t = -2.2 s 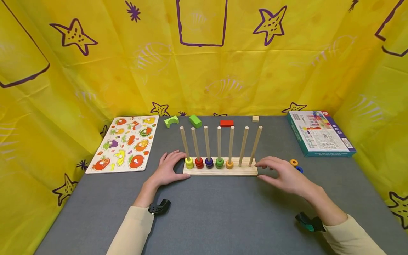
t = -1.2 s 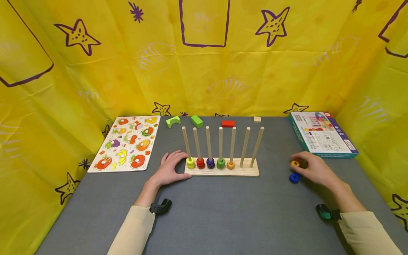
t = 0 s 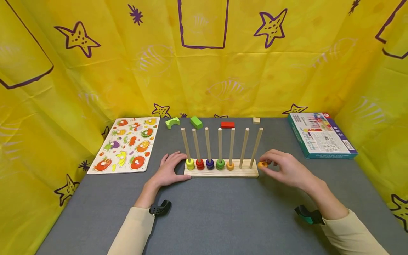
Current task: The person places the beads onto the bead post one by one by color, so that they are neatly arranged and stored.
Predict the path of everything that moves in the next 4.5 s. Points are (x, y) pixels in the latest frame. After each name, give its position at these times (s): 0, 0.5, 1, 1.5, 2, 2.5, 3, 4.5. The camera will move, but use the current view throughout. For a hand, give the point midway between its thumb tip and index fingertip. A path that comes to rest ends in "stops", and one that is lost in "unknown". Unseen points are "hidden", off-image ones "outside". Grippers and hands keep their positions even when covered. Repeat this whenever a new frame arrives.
orange wooden bead: (263, 165) (239, 154) (233, 130) (232, 136) (230, 163) stops
right hand: (259, 168) (237, 159) (230, 134) (229, 131) (232, 142) (241, 170) (263, 173) (290, 181)

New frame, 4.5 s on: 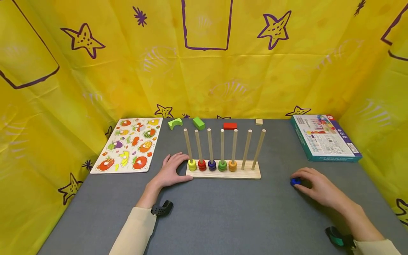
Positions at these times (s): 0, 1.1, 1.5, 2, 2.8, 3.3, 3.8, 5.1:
blue wooden bead: (295, 182) (247, 167) (247, 145) (251, 129) (242, 168) stops
blue wooden bead: (303, 176) (303, 176) (303, 176) (303, 176) (303, 176) (301, 176) (300, 175) (287, 177)
right hand: (293, 184) (244, 171) (244, 150) (247, 133) (251, 145) (269, 172) (288, 177) (285, 179)

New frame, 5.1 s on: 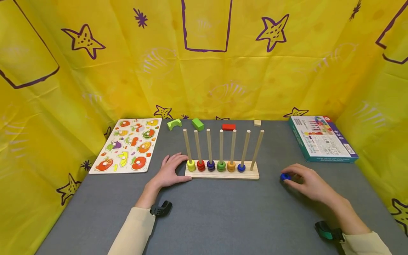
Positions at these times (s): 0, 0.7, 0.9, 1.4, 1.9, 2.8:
blue wooden bead: (285, 177) (256, 166) (250, 158) (249, 132) (248, 132) (242, 164)
right hand: (283, 179) (253, 169) (249, 162) (245, 137) (245, 135) (243, 144)

